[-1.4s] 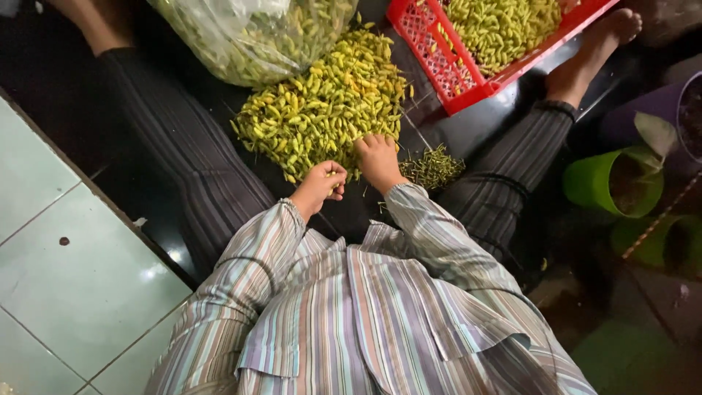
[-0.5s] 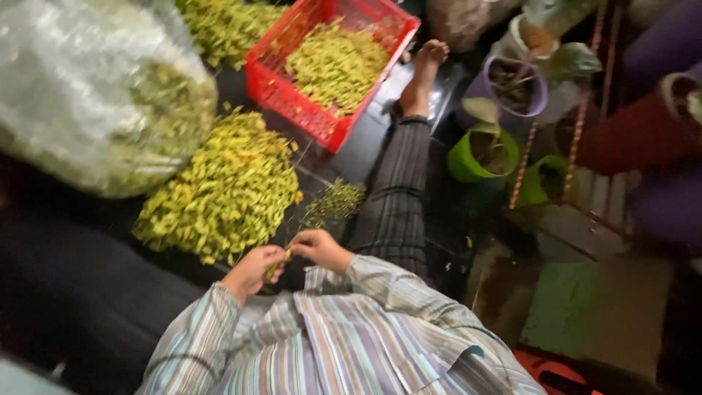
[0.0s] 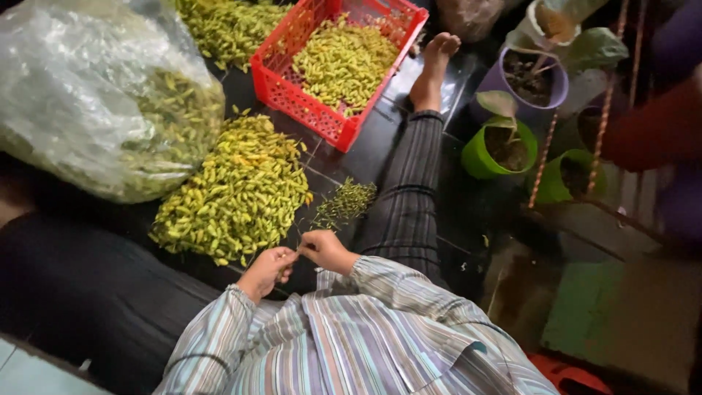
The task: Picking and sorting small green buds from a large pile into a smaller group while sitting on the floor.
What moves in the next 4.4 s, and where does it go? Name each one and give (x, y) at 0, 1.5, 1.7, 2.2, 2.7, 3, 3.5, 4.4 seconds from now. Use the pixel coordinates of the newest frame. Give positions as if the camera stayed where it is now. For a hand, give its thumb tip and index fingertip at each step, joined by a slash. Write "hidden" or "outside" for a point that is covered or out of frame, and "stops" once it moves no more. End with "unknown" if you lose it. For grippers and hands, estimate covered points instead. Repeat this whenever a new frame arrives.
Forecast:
left hand: (298, 255)/(295, 257) (180, 288)/(164, 291) (170, 379)/(151, 392) (186, 370)/outside (181, 388)/outside (180, 382)/outside (224, 311)/(213, 325) (283, 262)/(283, 263)
right hand: (299, 250)/(306, 251) (315, 218)/(314, 218) (307, 220)/(305, 218) (289, 236)/(289, 229) (279, 242)/(275, 235) (257, 248)/(265, 240) (271, 232)/(275, 231) (290, 256)/(296, 255)

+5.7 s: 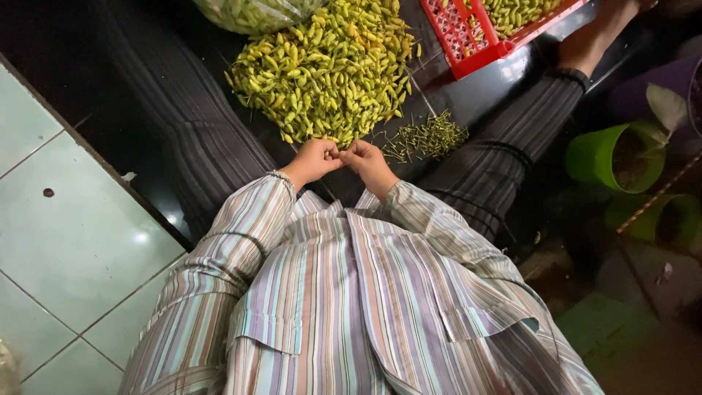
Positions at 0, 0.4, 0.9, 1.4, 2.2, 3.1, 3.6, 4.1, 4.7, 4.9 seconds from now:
handful of green chilies: hidden (324, 150) (325, 148) (327, 154) (323, 161) (318, 162) (325, 162) stops
left hand: (342, 162)/(337, 161) (337, 154)/(334, 156) (335, 156)/(337, 153) (341, 161)/(337, 160) (336, 150)/(343, 150) (332, 149)/(334, 147) (335, 146)/(337, 151) (341, 159)/(337, 159) (337, 163)/(338, 160) (335, 161)/(342, 159)
right hand: (341, 153)/(347, 158) (387, 134)/(390, 128) (374, 130)/(376, 127) (340, 152)/(346, 157) (375, 129)/(377, 129) (398, 140)/(399, 141) (381, 139)/(387, 139) (347, 166)/(350, 163) (390, 140)/(394, 133) (389, 129)/(392, 123)

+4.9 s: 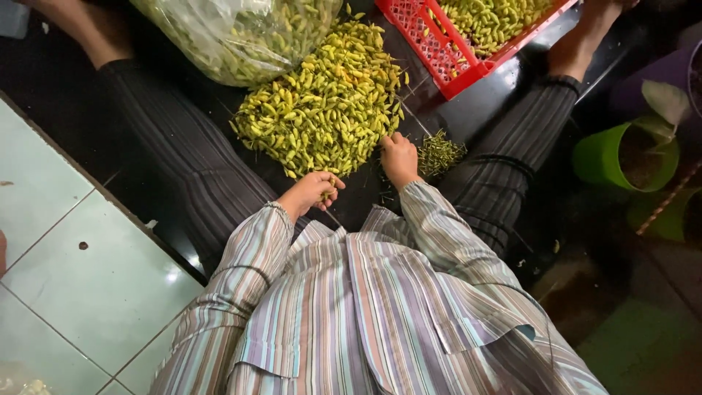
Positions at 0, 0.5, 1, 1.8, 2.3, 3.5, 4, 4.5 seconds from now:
left hand: (332, 190)/(339, 187) (339, 187)/(341, 185) (344, 186)/(339, 187) (339, 184)/(337, 187) (341, 184)/(340, 186) (347, 175)/(345, 176) (345, 174)/(342, 176) (341, 180)/(340, 178)
right hand: (384, 152)/(386, 146) (365, 172)/(366, 167) (347, 177)/(350, 180) (387, 125)/(392, 127) (385, 130)/(389, 126) (347, 170)/(348, 171) (378, 167)/(382, 164) (396, 127)/(404, 131)

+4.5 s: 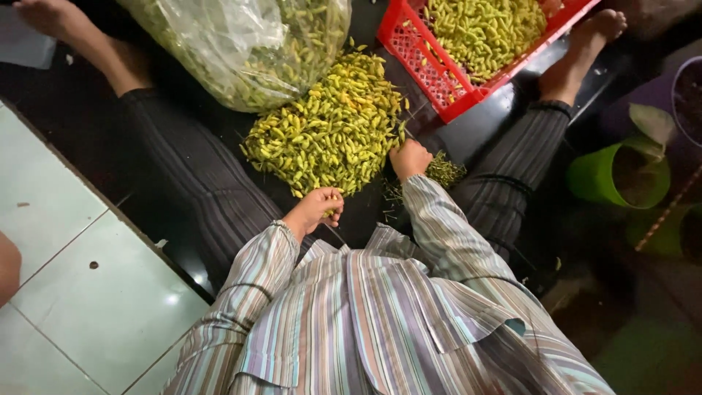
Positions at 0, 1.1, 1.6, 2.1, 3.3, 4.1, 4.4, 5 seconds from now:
handful of green chilies: (329, 212) (332, 208) (329, 202) (331, 207) (323, 208) (330, 223) (337, 226) (335, 228)
left hand: (343, 202)/(341, 199) (345, 194)/(342, 196) (345, 201)/(342, 202) (343, 201)/(339, 202) (336, 215)/(339, 207) (340, 213)/(343, 208) (348, 213)/(348, 215) (349, 215)/(345, 214)
right hand: (396, 150)/(403, 154) (350, 206)/(351, 202) (350, 205)/(353, 203) (359, 193)/(362, 194) (386, 137)/(389, 132) (343, 239)/(343, 236) (347, 208)/(345, 207) (348, 210)/(353, 214)

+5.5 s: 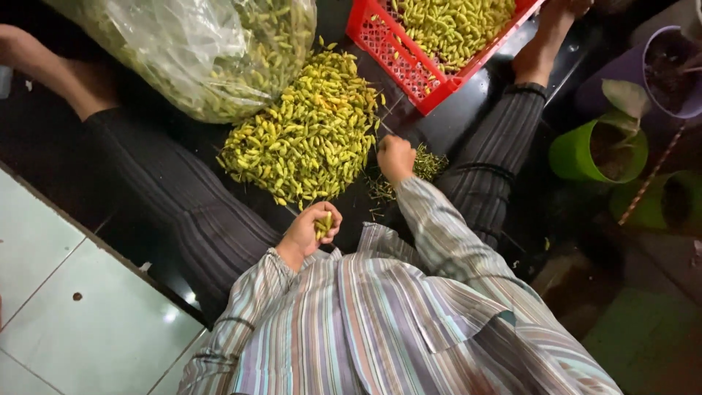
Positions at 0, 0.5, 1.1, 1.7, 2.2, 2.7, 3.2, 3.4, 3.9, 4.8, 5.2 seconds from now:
handful of green chilies: (322, 225) (322, 225) (329, 224) (326, 227) (325, 221) (324, 224) (321, 207) (320, 200) (317, 200) (316, 209) (322, 213)
small green chili: hidden hidden hidden hidden hidden hidden hidden hidden hidden (369, 147) (334, 198)
left hand: (328, 209)/(335, 214) (331, 207)/(334, 210) (342, 218)/(342, 218) (336, 214)/(338, 214) (336, 212)/(337, 207) (333, 209)/(336, 207) (338, 202)/(335, 201) (337, 196)/(333, 199) (332, 195)/(329, 199) (326, 201)/(328, 194) (335, 198)/(335, 196)
right hand: (380, 151)/(381, 150) (382, 131)/(388, 132) (348, 217)/(348, 216) (377, 164)/(378, 159) (379, 144)/(384, 141) (366, 157)/(368, 155) (343, 200)/(346, 202) (339, 192)/(345, 196) (337, 185)/(346, 188) (378, 150)/(376, 147) (340, 198)/(344, 198)

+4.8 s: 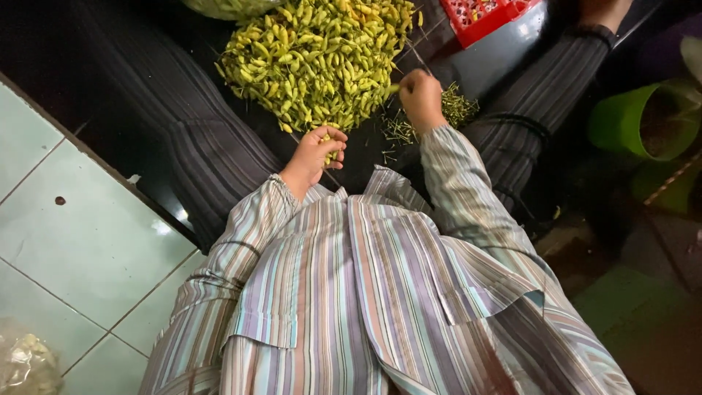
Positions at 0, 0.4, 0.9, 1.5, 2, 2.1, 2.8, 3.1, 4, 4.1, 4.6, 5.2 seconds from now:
small green chili: (394, 88) (350, 143) (345, 145) hidden hidden hidden hidden hidden hidden hidden hidden hidden
small green chili: hidden hidden hidden (384, 78) (355, 153) (354, 151) hidden hidden hidden hidden hidden hidden
small green chili: hidden hidden hidden hidden hidden hidden hidden (371, 86) (352, 151) (350, 147) hidden hidden
small green chili: hidden hidden hidden hidden hidden hidden hidden hidden hidden hidden (357, 99) (353, 148)
left hand: (340, 146)/(343, 139) (350, 144)/(350, 141) (346, 142)/(345, 143) (345, 144)/(348, 141) (354, 146)/(353, 145) (355, 151)/(352, 151) (345, 144)/(344, 143) (344, 146)/(347, 138) (351, 149)/(350, 152) (350, 147)/(349, 151) (342, 140)/(346, 142) (349, 147)/(349, 146)
right hand: (403, 93)/(402, 89) (358, 145)/(362, 145) (376, 130)/(380, 127) (382, 77)/(390, 74) (364, 147)/(366, 146) (360, 145)/(363, 148) (364, 95)/(368, 88) (368, 86)/(372, 83) (352, 147)/(354, 145) (350, 143)/(355, 144) (352, 102)/(356, 94) (357, 154)/(360, 146)

